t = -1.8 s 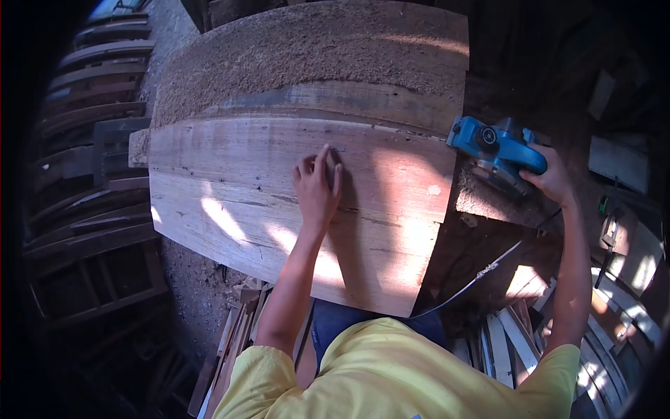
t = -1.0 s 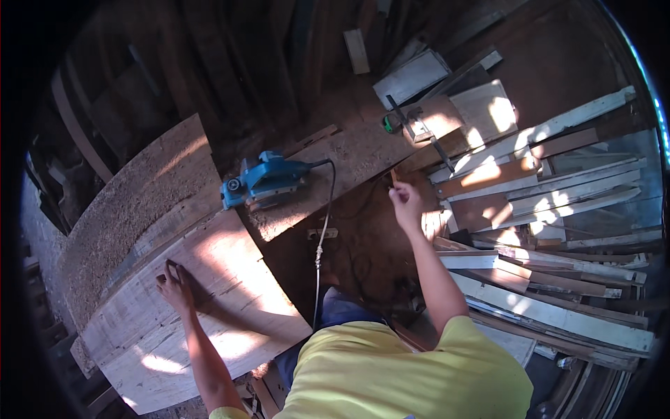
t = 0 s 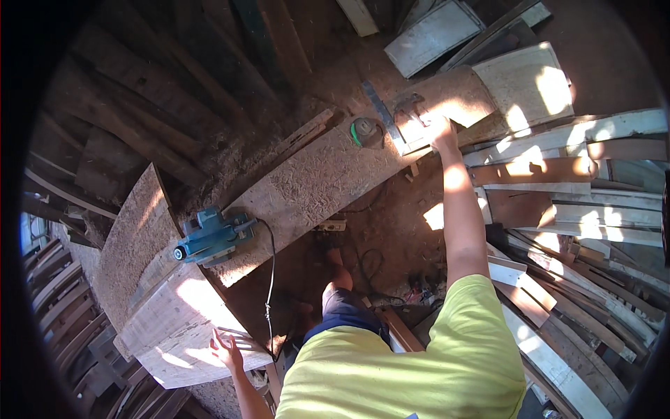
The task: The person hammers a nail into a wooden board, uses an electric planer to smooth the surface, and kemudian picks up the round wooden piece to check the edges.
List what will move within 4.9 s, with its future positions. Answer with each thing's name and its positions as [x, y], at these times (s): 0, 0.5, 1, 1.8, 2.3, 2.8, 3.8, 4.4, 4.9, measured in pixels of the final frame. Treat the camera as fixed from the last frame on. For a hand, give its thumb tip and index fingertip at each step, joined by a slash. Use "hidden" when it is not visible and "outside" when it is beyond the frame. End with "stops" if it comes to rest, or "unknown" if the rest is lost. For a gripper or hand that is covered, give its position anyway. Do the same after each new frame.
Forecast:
claw hammer: [421, 116] [425, 113] [436, 104] [289, 224] [195, 354] [174, 348] [193, 326] [176, 317] [143, 324]
long metal nail: hidden hidden hidden hidden [215, 335] [190, 336] [168, 299] stops
left hand: [230, 336]/[212, 329] [245, 343]/[225, 336] [257, 352]/[241, 350] [255, 323]/[244, 307] [225, 349]/[225, 339] [190, 341]/[189, 338] [171, 306]/[168, 306] stops
right hand: [414, 122]/[419, 124] [427, 114]/[433, 113] [441, 110]/[440, 96] [310, 204]/[316, 189] [217, 344]/[220, 341] [195, 334]/[196, 322] [229, 342]/[228, 325] [214, 326]/[210, 308] [180, 319]/[164, 304]

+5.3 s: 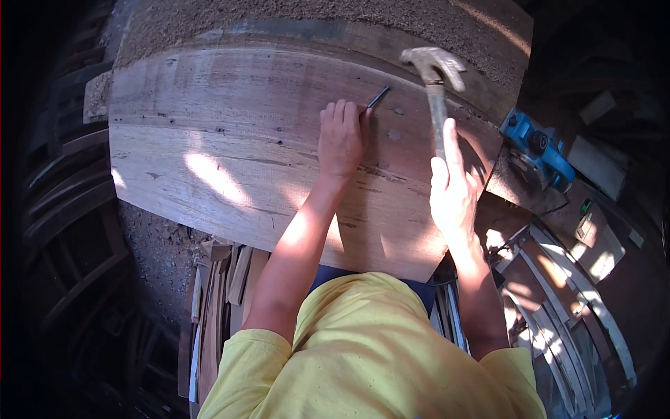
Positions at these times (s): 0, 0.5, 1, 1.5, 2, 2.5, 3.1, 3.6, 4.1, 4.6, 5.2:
claw hammer: [438, 113] [447, 142] [453, 181] [447, 186] [452, 179] [455, 181] [445, 178] [455, 185] [471, 199] [476, 201] [468, 199]
long metal nail: [376, 98] [380, 95] [286, 112] [265, 151] [258, 154] [237, 153] [227, 149] [273, 156] [279, 162] [267, 150] [276, 150]
left hand: [369, 112]/[361, 112] [373, 102]/[365, 106] [277, 128]/[278, 124] [261, 169]/[259, 168] [254, 171]/[252, 169] [234, 168]/[231, 168] [229, 163]/[226, 163] [261, 169]/[257, 165] [261, 176]/[259, 165] [260, 170]/[255, 158] [252, 160]/[256, 149]
right hand: [435, 161]/[450, 122] [445, 178]/[462, 145] [447, 213]/[460, 185] [435, 208]/[440, 200] [438, 199]/[443, 186] [440, 198]/[456, 187] [432, 198]/[448, 188] [442, 203]/[451, 198] [454, 214]/[463, 204] [458, 216]/[468, 209] [448, 216]/[459, 208]

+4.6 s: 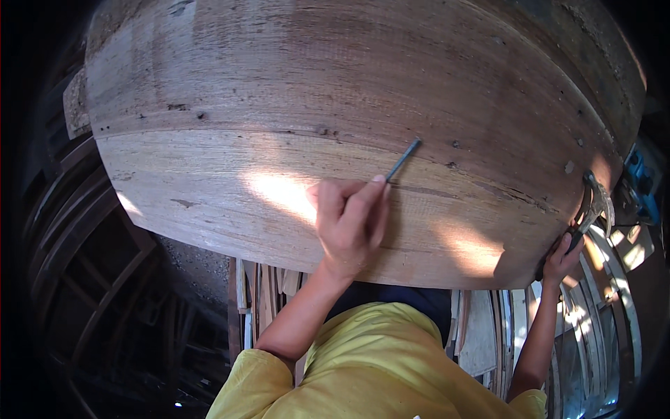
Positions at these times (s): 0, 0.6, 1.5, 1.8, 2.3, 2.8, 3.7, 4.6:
claw hammer: [584, 220] [581, 219] [481, 209] [483, 207] [478, 165] [311, 117] [180, 101] [196, 114]
long metal nail: [401, 161] [414, 162] [417, 161] [421, 163] [174, 140] [163, 124] [153, 132] [164, 125]
left hand: [385, 191]/[387, 179] [370, 175]/[385, 162] [387, 172]/[398, 160] [389, 169]/[394, 161] [180, 158]/[181, 157] [167, 145]/[160, 142] [161, 151]/[157, 149] [167, 143]/[165, 143]
right hand: [569, 234]/[573, 223] [563, 235]/[568, 223] [472, 270]/[493, 228] [474, 263]/[497, 224] [456, 215]/[492, 161] [323, 181]/[326, 111] [213, 156]/[176, 100] [224, 155]/[198, 100]

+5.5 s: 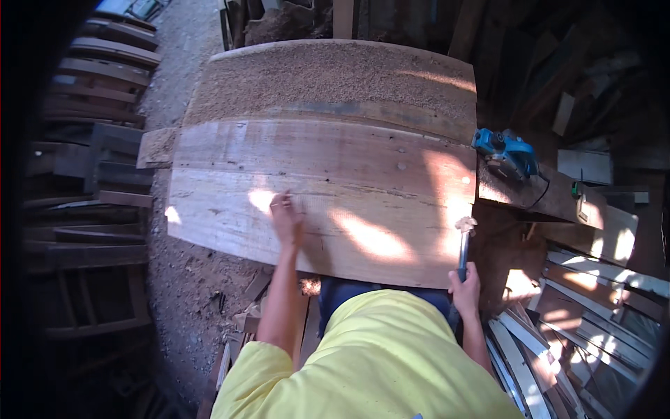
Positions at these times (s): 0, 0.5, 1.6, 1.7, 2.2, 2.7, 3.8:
claw hammer: [463, 257] [517, 282] [540, 219] [523, 221] [459, 233] [362, 181] [544, 204]
long metal nail: [287, 195] [339, 176] [329, 200] [318, 194] [325, 185] [327, 184] [507, 210]
left hand: [288, 197]/[287, 190] [327, 183]/[322, 173] [330, 212]/[326, 215] [320, 207]/[317, 210] [325, 197]/[320, 198] [327, 196]/[321, 197] [500, 225]/[500, 222]
right hand: [452, 272]/[457, 271] [505, 297]/[511, 295] [543, 236]/[547, 232] [529, 238]/[532, 235] [467, 255]/[471, 249] [384, 209]/[376, 181] [528, 228]/[530, 223]

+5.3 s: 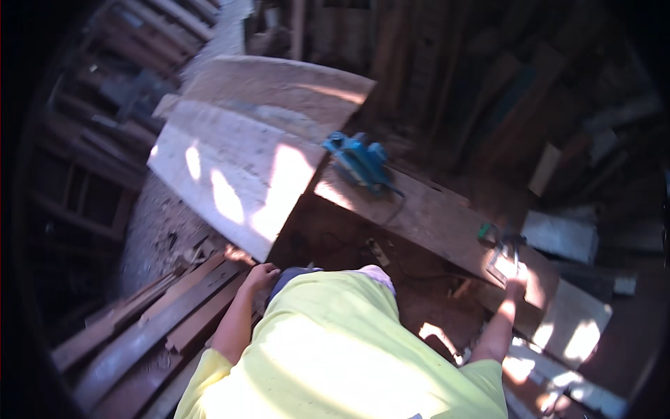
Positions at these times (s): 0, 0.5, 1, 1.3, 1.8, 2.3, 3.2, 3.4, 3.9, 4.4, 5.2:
blue corded electric planer: [358, 161] [358, 161] [358, 161] [362, 156] [354, 187] [311, 238] [202, 166] [172, 136] [247, 140] [343, 171] [303, 145]
claw hammer: [514, 257] [500, 255] stops
left hand: [277, 271]/[275, 271] [251, 256]/[253, 261] [230, 227]/[236, 231] [232, 225]/[238, 229] [236, 229]/[222, 233] [225, 211]/[232, 213] [236, 264]/[240, 265] [219, 277]/[222, 278] [131, 216]/[142, 221] [191, 187]/[192, 194] [204, 191]/[215, 191]
right hand: [517, 267]/[517, 262] [400, 219]/[398, 212] [313, 184]/[317, 180] [370, 160]/[384, 144] [348, 180]/[351, 179] [313, 228]/[314, 228] [201, 124]/[205, 128] [164, 90]/[171, 93] [238, 130]/[254, 137] [338, 176]/[350, 174] [309, 146]/[302, 128]

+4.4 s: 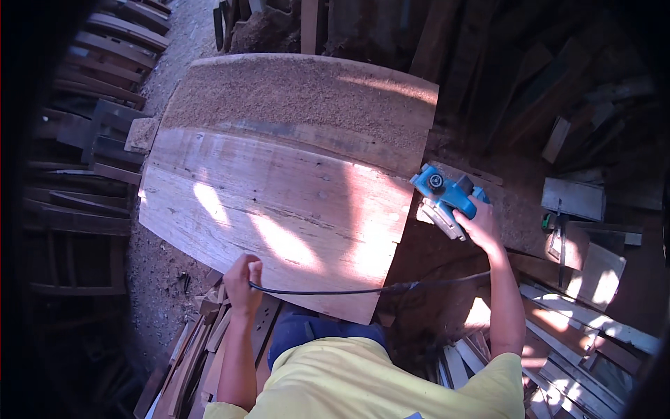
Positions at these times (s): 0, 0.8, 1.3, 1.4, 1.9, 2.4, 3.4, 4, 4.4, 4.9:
blue corded electric planer: [448, 199] [388, 168] [271, 131] [254, 129] [176, 124] [191, 123] [387, 145] [204, 117] [161, 114] [240, 115]
left hand: [257, 256]/[256, 261] [258, 244]/[268, 237] [201, 247]/[226, 258] [196, 246]/[221, 258] [188, 251]/[205, 260] [182, 255]/[199, 266] [285, 264]/[284, 278] [209, 234]/[218, 246] [185, 231]/[200, 245] [215, 234]/[221, 252]
right hand: [455, 211]/[463, 206] [405, 172]/[390, 148] [274, 129]/[265, 114] [254, 125]/[246, 111] [170, 115]/[171, 110] [184, 119]/[192, 109] [395, 148]/[390, 127] [199, 110]/[201, 104] [156, 109]/[161, 103] [240, 110]/[242, 105]

